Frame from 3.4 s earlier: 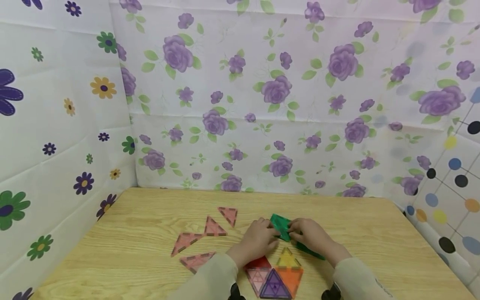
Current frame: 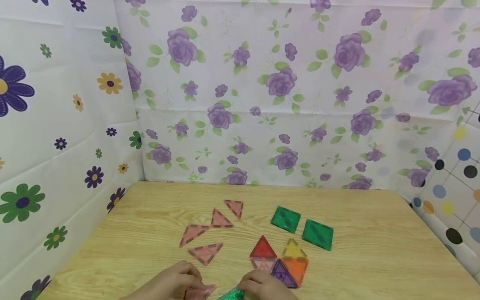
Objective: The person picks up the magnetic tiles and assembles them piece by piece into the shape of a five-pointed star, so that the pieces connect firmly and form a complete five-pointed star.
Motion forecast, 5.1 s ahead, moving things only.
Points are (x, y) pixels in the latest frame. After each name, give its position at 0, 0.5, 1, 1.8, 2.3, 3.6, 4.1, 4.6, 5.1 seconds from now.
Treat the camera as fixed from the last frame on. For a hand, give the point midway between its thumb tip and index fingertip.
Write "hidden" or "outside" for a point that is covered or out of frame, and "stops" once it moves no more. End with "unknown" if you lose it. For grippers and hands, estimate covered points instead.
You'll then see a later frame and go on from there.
green right-triangle magnetic tile: (235, 296) (233, 294) (232, 296) (232, 296) (234, 296) (242, 289) (243, 287) stops
pink right-triangle magnetic tile: (197, 292) (199, 293) (199, 293) (209, 287) (214, 286) (229, 282) stops
left hand: (201, 286) (198, 281) (202, 293) (210, 290) (216, 290) (231, 286) (233, 284) (230, 269) (231, 233)
right hand: (236, 290) (232, 294) (231, 298) (231, 298) (233, 292) (243, 287) (244, 282) (243, 277) (244, 245)

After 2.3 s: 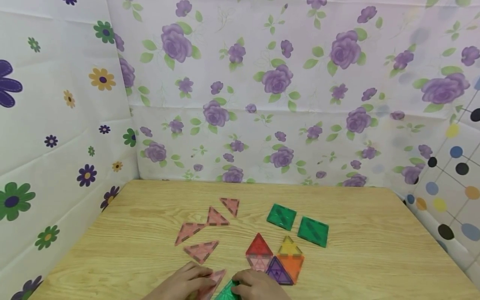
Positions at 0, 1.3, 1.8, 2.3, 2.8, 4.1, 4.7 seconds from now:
green right-triangle magnetic tile: (229, 293) (238, 287) (239, 284) stops
pink right-triangle magnetic tile: (209, 284) (225, 280) stops
left hand: (211, 288) (227, 284) (229, 282) (226, 267) (227, 231) (217, 211) (216, 213)
right hand: (228, 290) (238, 285) (239, 280) (238, 274) (240, 243) (238, 199) (232, 201)

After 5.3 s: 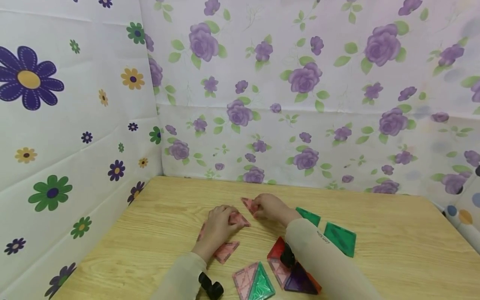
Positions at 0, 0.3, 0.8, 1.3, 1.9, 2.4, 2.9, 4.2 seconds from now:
pink right-triangle magnetic tile: (237, 219) (238, 220) (239, 220) (242, 219) (248, 220) stops
pink right-triangle magnetic tile: (252, 205) (252, 207) (251, 211) (250, 213) (255, 214) stops
left hand: (238, 216) (240, 216) (240, 217) (242, 219) (245, 217) (242, 209) (231, 214) (210, 229)
right hand: (250, 212) (251, 214) (251, 218) (251, 220) (255, 219) (253, 213) (242, 217) (220, 249)

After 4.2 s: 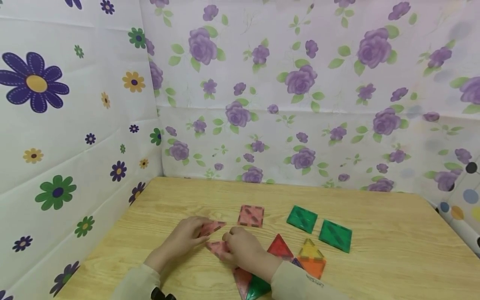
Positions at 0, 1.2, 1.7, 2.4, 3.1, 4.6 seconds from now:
pink right-triangle magnetic tile: (208, 228) (212, 233) (217, 239) (226, 243) (228, 243) hidden
pink right-triangle magnetic tile: (220, 249) (225, 253) (229, 254) (234, 251) (236, 250) (237, 249)
left hand: (210, 227) (210, 238) (215, 244) (222, 249) (224, 250) (258, 230)
right hand: (220, 247) (228, 250) (231, 251) (237, 246) (238, 247) (268, 224)

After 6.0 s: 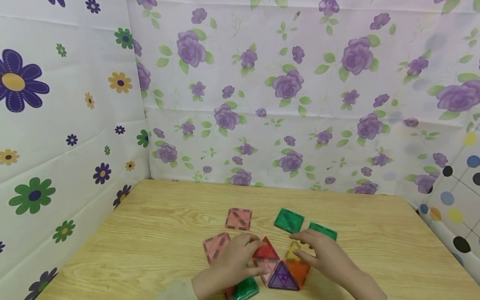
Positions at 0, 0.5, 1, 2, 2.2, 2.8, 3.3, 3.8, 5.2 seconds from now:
left hand: (263, 254) (265, 260) (266, 263) (264, 264) (263, 263) (262, 261) (262, 262) (263, 261) (269, 265)
right hand: (286, 242) (293, 248) (297, 253) (299, 259) (299, 260) (298, 259) (298, 262) (296, 266) (291, 269)

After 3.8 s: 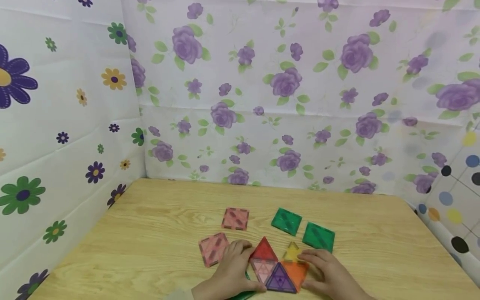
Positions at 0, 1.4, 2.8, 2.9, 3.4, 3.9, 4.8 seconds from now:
multicolored five-triangle magnetic tile assembly: (279, 268) (279, 269) (279, 268) (279, 266) (279, 259) stops
left hand: (259, 262) (266, 266) (257, 244) (256, 243) (254, 237) (254, 235) (255, 243)
right hand: (293, 267) (288, 270) (298, 250) (299, 249) (300, 245) (301, 241) (304, 243)

